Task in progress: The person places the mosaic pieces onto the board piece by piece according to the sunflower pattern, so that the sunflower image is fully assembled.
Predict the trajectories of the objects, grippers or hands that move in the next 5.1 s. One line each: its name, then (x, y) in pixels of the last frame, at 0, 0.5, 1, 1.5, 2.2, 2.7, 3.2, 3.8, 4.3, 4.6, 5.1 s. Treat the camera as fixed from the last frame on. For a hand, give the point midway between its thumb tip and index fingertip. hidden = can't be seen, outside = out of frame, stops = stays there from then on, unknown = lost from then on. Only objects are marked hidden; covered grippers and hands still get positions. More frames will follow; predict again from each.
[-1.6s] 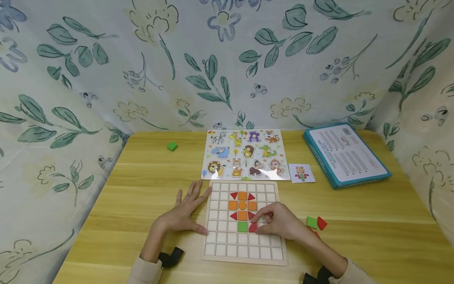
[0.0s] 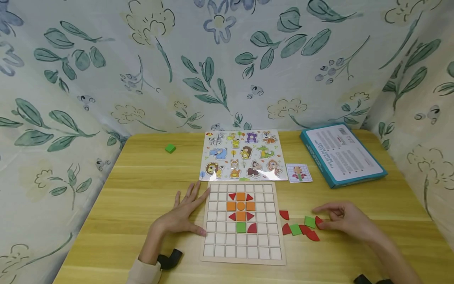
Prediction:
red quarter-circle tile: (319, 222) (318, 216) (314, 211) (312, 206) (308, 206) (287, 208) (263, 227) stops
right hand: (319, 218) (319, 217) (319, 212) (315, 208) (310, 207) (289, 209) (264, 229) (262, 230) (261, 229) (261, 230) (278, 218)

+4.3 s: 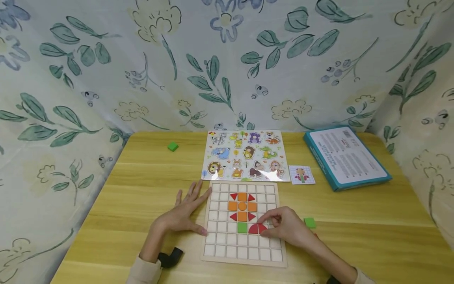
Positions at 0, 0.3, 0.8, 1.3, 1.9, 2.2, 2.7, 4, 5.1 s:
red quarter-circle tile: hidden hidden hidden (305, 232) (304, 227) (304, 227) (301, 222) (300, 214) (300, 214)
right hand: (262, 230) (262, 231) (280, 219) (306, 225) (309, 225) (308, 229) (302, 223) (318, 225) (314, 224)

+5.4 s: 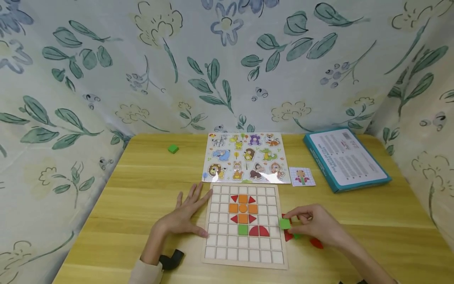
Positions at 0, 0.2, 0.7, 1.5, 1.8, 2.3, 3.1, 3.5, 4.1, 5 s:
green square tile: (284, 224) (260, 234) (246, 243) stops
right hand: (289, 227) (265, 236) (249, 246) (246, 245) (248, 247) (256, 235) (301, 232) (299, 231) (288, 217) (296, 216)

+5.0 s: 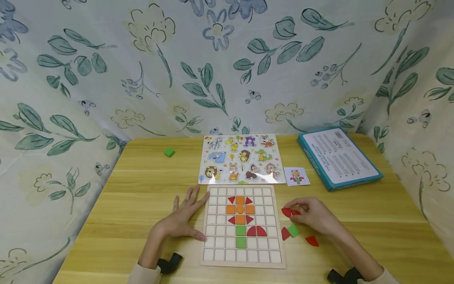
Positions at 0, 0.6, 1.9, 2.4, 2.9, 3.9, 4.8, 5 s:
red quarter-circle tile: (296, 212) (296, 213) (300, 215) (299, 217) (283, 222) (252, 239) stops
right hand: (291, 214) (297, 215) (304, 217) (301, 218) (283, 223) (255, 242) stops

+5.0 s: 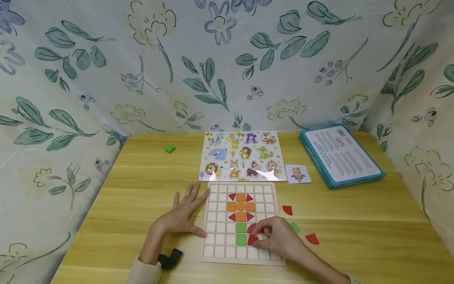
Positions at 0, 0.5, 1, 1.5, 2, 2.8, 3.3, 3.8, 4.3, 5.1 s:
green square tile: (295, 227) (295, 227) (295, 227) (295, 227) (295, 227) (295, 227) (294, 227) (294, 225) (276, 227) (245, 251)
right hand: (254, 242) (253, 242) (253, 243) (254, 241) (253, 241) (276, 221) (294, 222) (299, 226) (281, 228) (250, 256)

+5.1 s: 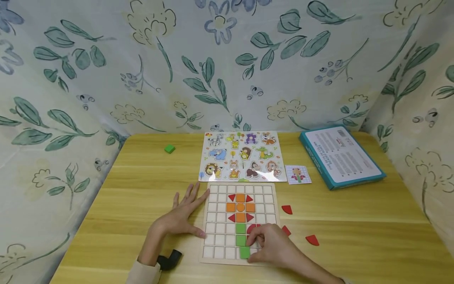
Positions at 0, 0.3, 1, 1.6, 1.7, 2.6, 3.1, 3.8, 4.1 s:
right hand: (249, 257) (247, 257) (245, 259) (245, 255) (250, 247) (296, 214) (291, 209) (294, 212) (293, 213)

